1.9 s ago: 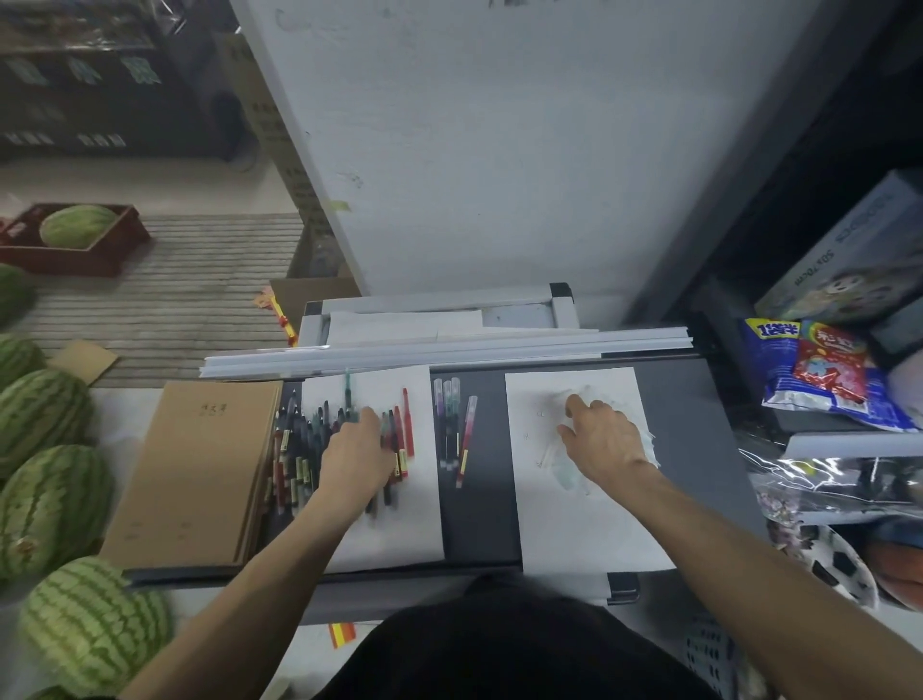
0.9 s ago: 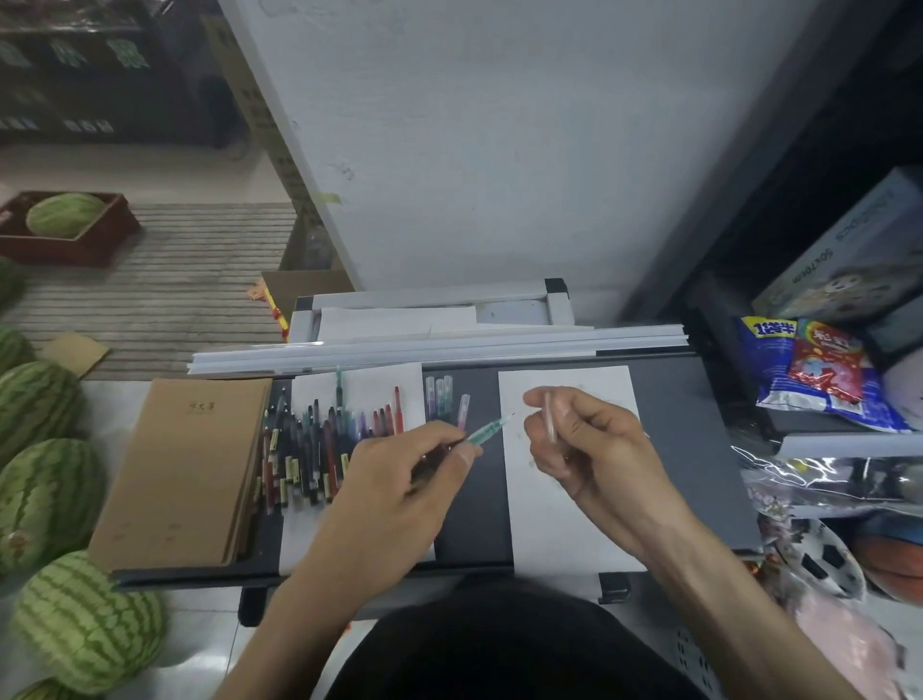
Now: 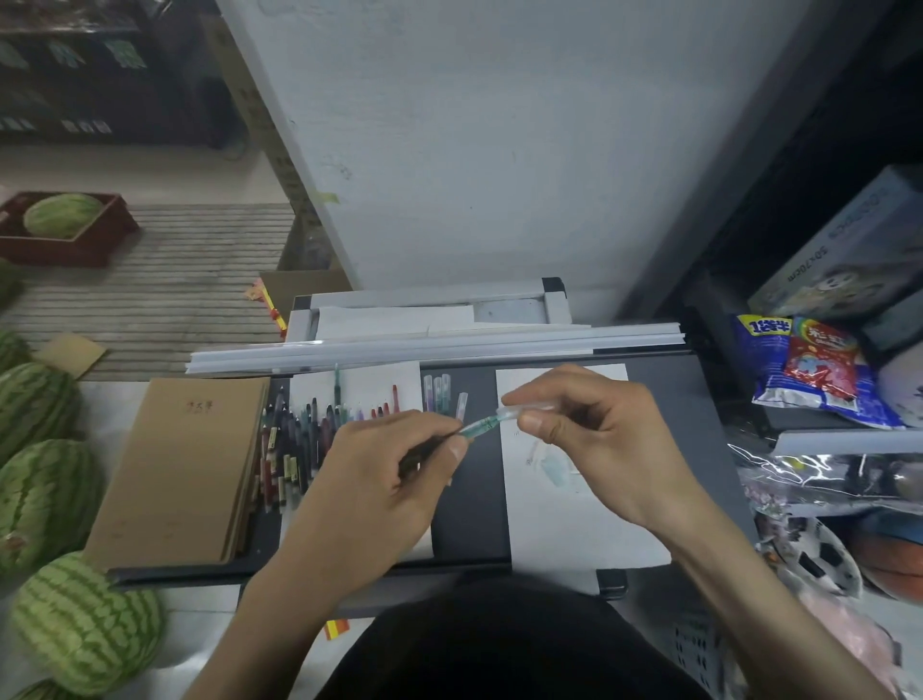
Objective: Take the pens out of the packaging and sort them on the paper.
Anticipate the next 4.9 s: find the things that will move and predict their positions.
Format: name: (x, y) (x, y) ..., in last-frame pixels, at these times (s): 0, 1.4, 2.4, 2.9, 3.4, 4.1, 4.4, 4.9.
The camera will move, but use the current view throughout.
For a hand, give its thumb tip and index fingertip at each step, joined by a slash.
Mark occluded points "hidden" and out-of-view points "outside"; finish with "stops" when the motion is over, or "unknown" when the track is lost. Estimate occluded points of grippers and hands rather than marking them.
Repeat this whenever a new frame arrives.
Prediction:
green gel pen: (459, 437) (471, 467) stops
dark red gel pen: hidden hidden hidden (398, 426) (460, 442) (472, 442) (479, 433) (479, 437)
clear pen cap: (516, 413) (490, 404) (490, 404) hidden hidden hidden hidden hidden
clear pen cap: hidden hidden hidden (505, 422) (494, 408) (494, 423) (490, 424) (486, 400)
left hand: (457, 440)/(468, 443) (451, 425)/(445, 430) (384, 451)/(361, 462) (404, 430)/(411, 445) (456, 447)/(474, 462) (465, 446)/(480, 466) (488, 435)/(495, 460) (417, 461)/(424, 478)
right hand: (521, 417)/(506, 403) (567, 438)/(561, 412) (540, 441)/(536, 418) (510, 421)/(509, 418) (511, 393)/(491, 403) (494, 426)/(485, 439) (489, 422)/(481, 440) (475, 406)/(488, 429)

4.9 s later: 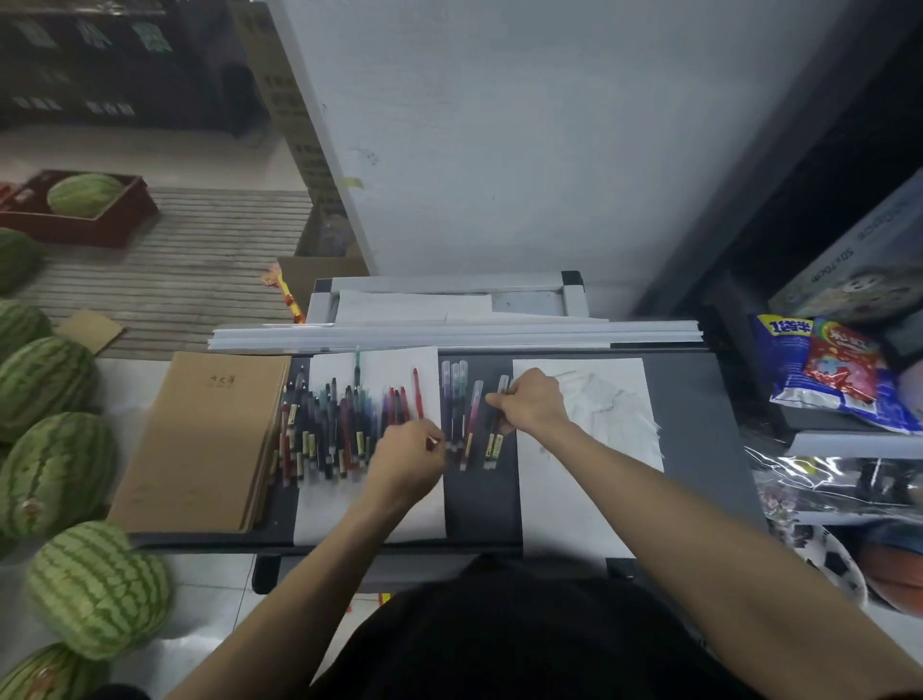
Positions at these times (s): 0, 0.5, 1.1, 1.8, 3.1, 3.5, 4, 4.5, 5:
dark red gel pen: (495, 423) (469, 425) stops
dark blue gel pen: hidden hidden hidden (425, 417) (502, 427) (496, 416) (498, 418) (488, 419) (489, 419)
clear pen cap: (503, 387) (473, 392) (473, 392) (473, 392) hidden hidden hidden hidden hidden
clear pen cap: hidden hidden hidden hidden (522, 425) (512, 413) (509, 382) (497, 384) (497, 384)
left hand: (435, 443)/(440, 460) (376, 433)/(372, 444) (376, 432)/(366, 445) (431, 416)/(432, 419) (497, 417)/(495, 437) (493, 419)/(501, 448) (379, 446)/(381, 461) (381, 441)/(365, 454) (366, 443)/(361, 454)
right hand: (492, 393)/(503, 416) (481, 397)/(497, 417) (592, 425)/(598, 423) (590, 414)/(594, 421) (516, 434)/(509, 429) (502, 417)/(498, 426) (499, 392)/(507, 413) (503, 391)/(510, 411) (604, 421)/(614, 414)

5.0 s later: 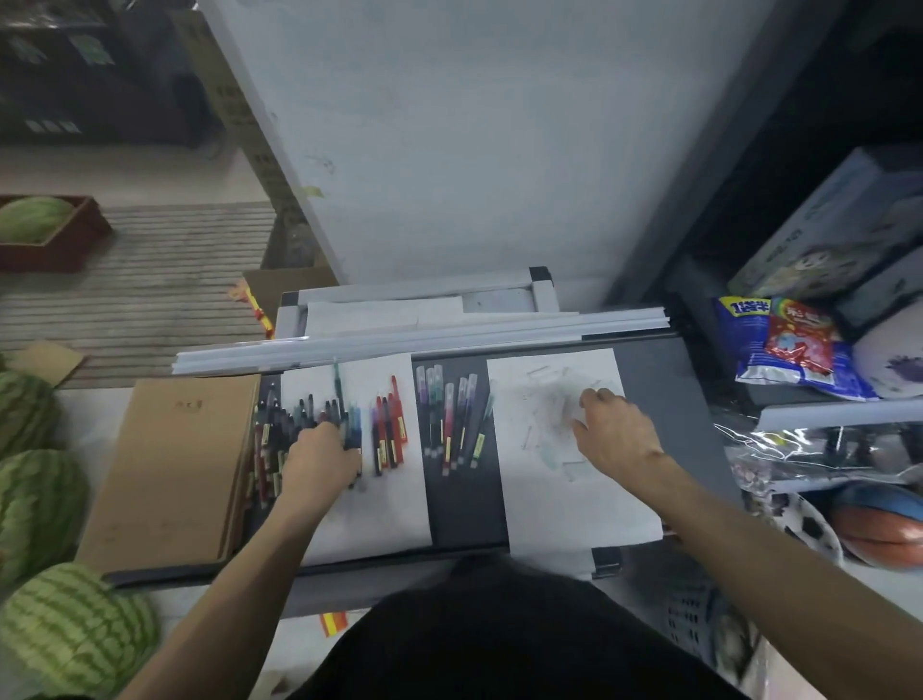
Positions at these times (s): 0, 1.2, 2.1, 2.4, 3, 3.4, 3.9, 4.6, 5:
black gel pen: hidden (454, 426) (463, 424) (472, 430) (481, 426) (466, 411) (465, 413) (471, 424) (471, 424)
clear pen cap: hidden (520, 401) (517, 399) (490, 424) (498, 406) (472, 385) (470, 384) (481, 394) (481, 394)
left hand: (344, 457)/(340, 469) (453, 430)/(460, 453) (458, 427)/(461, 449) (466, 431)/(469, 456) (480, 430)/(474, 454) (465, 417)/(461, 422) (471, 416)/(461, 394) (419, 427)/(421, 422) (364, 443)/(352, 456)
right hand: (581, 414)/(589, 406) (523, 396)/(507, 383) (522, 399)/(511, 393) (503, 416)/(492, 416) (503, 406)/(503, 387) (571, 450)/(573, 433) (553, 450)/(554, 439) (546, 443)/(551, 444) (488, 424)/(501, 432)

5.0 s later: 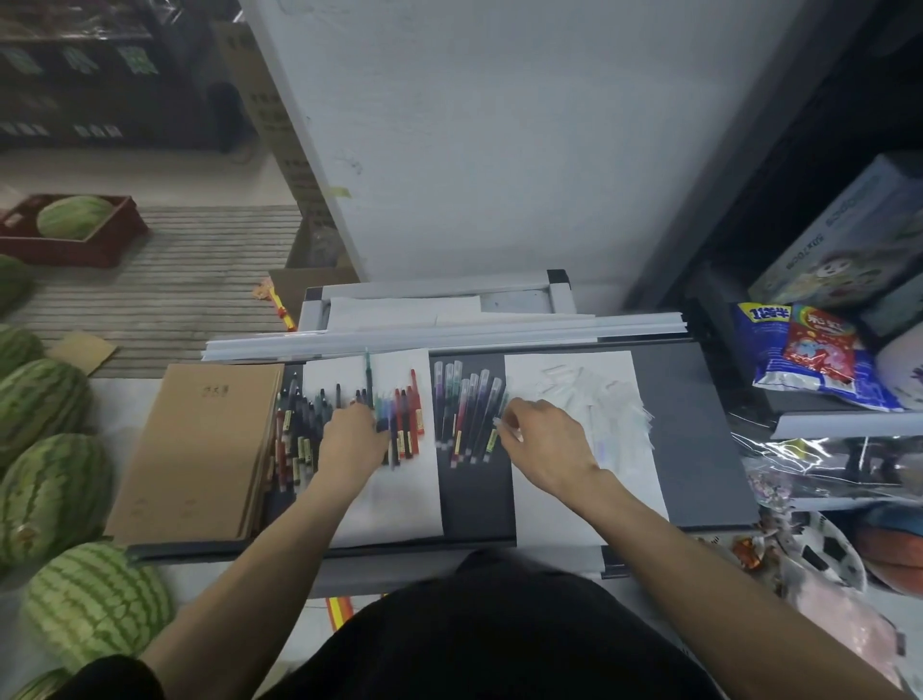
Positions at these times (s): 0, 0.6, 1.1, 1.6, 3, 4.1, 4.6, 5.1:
teal gel pen: hidden (404, 412) (466, 401) (475, 402) (490, 407) (490, 419) stops
clear pen cap: hidden (500, 404) (520, 385) (500, 397) (496, 387) hidden hidden hidden
left hand: (381, 433)/(369, 444) (403, 420)/(408, 416) (443, 408)/(462, 415) (457, 402)/(469, 408) (488, 411)/(474, 423) (462, 417)/(455, 430) (354, 434)/(352, 442) (369, 435)/(359, 447)
right hand: (502, 417)/(514, 426) (501, 405)/(500, 405) (533, 387)/(515, 383) (518, 393)/(503, 388) (587, 427)/(593, 414) (600, 422)/(590, 416) (547, 412)/(533, 389) (509, 421)/(505, 411)

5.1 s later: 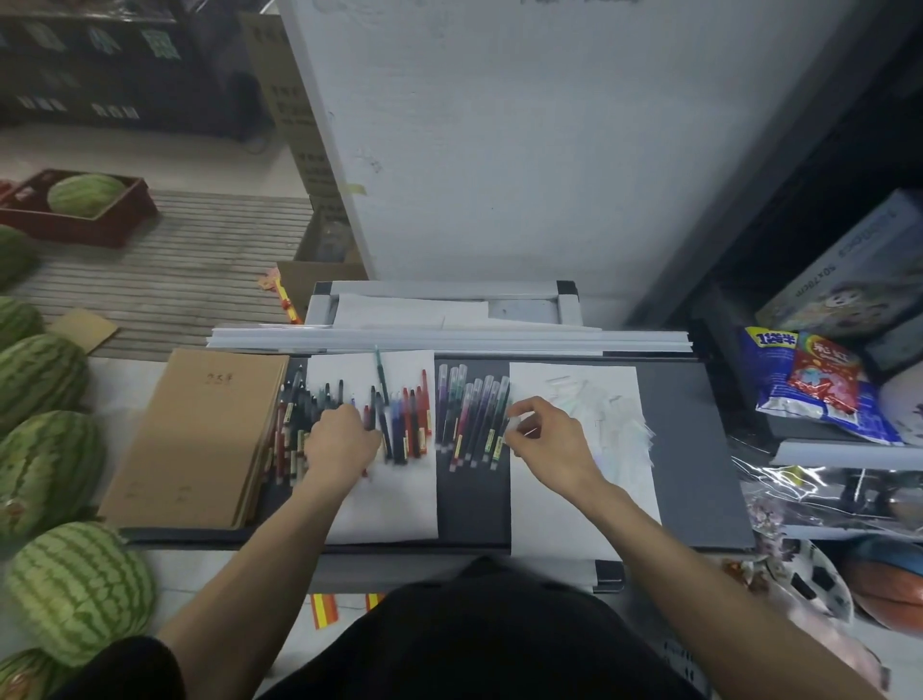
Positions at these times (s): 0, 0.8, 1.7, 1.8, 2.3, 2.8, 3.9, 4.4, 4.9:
red gel pen: hidden (474, 415) (491, 422) (494, 424) (465, 434) (476, 426) (475, 425) (475, 425) hidden
blue gel pen: (397, 430) (397, 430) (397, 430) (397, 430) (397, 430) (397, 430) (397, 430) (397, 405) (494, 366)
clear pen cap: (513, 424) (507, 408) (509, 413) (512, 416) (478, 389) hidden hidden hidden hidden
clear pen cap: hidden hidden hidden hidden hidden hidden hidden (511, 419) (518, 385)
left hand: (369, 433)/(359, 444) (469, 427)/(470, 442) (488, 425)/(489, 441) (493, 430)/(493, 450) (469, 411)/(459, 431) (487, 407)/(471, 412) (397, 423)/(384, 427) (387, 423)/(380, 444) (467, 407)/(480, 426)
right hand: (512, 429)/(509, 418) (524, 404)/(517, 393) (521, 408)/(520, 404) (523, 409)/(522, 404) (555, 426)/(556, 412) (594, 426)/(601, 432) (572, 418)/(577, 434) (516, 410)/(515, 426) (532, 376)/(516, 381)

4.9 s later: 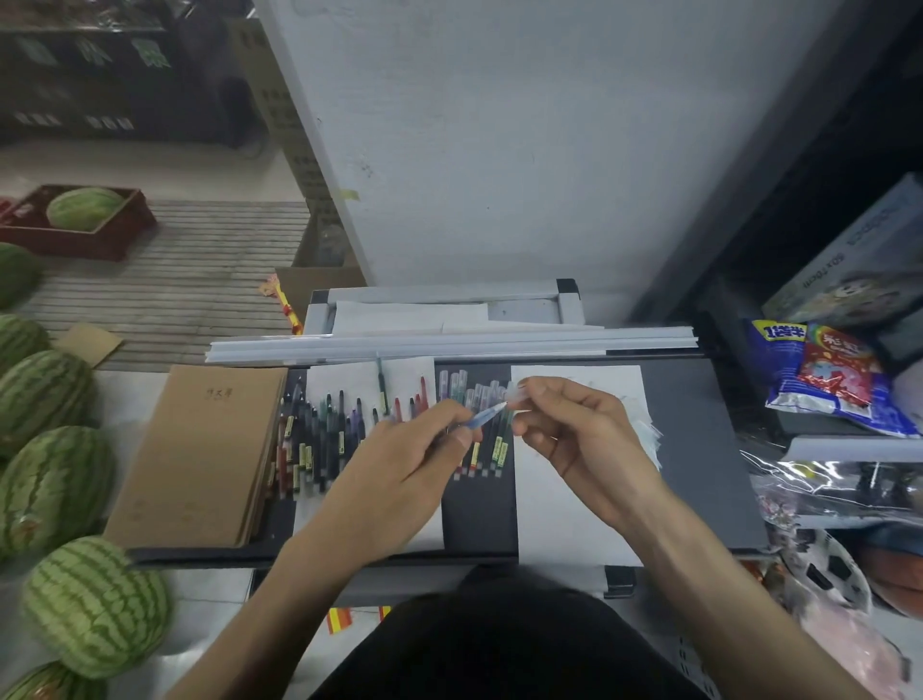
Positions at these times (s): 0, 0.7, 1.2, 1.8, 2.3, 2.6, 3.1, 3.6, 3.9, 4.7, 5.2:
blue gel pen: (475, 421) (489, 443) (477, 416) (481, 419) (476, 426) (477, 429) (477, 429) hidden hidden hidden hidden
purple gel pen: hidden hidden (396, 438) (396, 438) (396, 438) (403, 435) (417, 429) (433, 422) (464, 429) (468, 444) (480, 449)
clear pen cap: (516, 398) (505, 432) (490, 398) hidden hidden hidden hidden hidden hidden hidden hidden
clear pen cap: hidden hidden hidden hidden hidden hidden (513, 440) (500, 408) (513, 404) (485, 438) (496, 443)
left hand: (465, 425)/(479, 443) (482, 448)/(488, 468) (470, 425)/(468, 452) (482, 414)/(475, 432) (475, 420)/(460, 419) (401, 436)/(396, 443) (403, 446)/(391, 469) (429, 440)/(432, 450) (446, 441)/(462, 431) (463, 442)/(466, 460) (476, 444)/(468, 469)
right hand: (531, 388)/(515, 395) (513, 428)/(510, 434) (536, 430)/(538, 433) (576, 453)/(575, 441) (570, 450)/(563, 436) (544, 435)/(541, 427) (491, 441)/(491, 440) (506, 413)/(495, 411) (519, 402)/(508, 410) (498, 422)/(490, 436) (508, 431)/(503, 450)

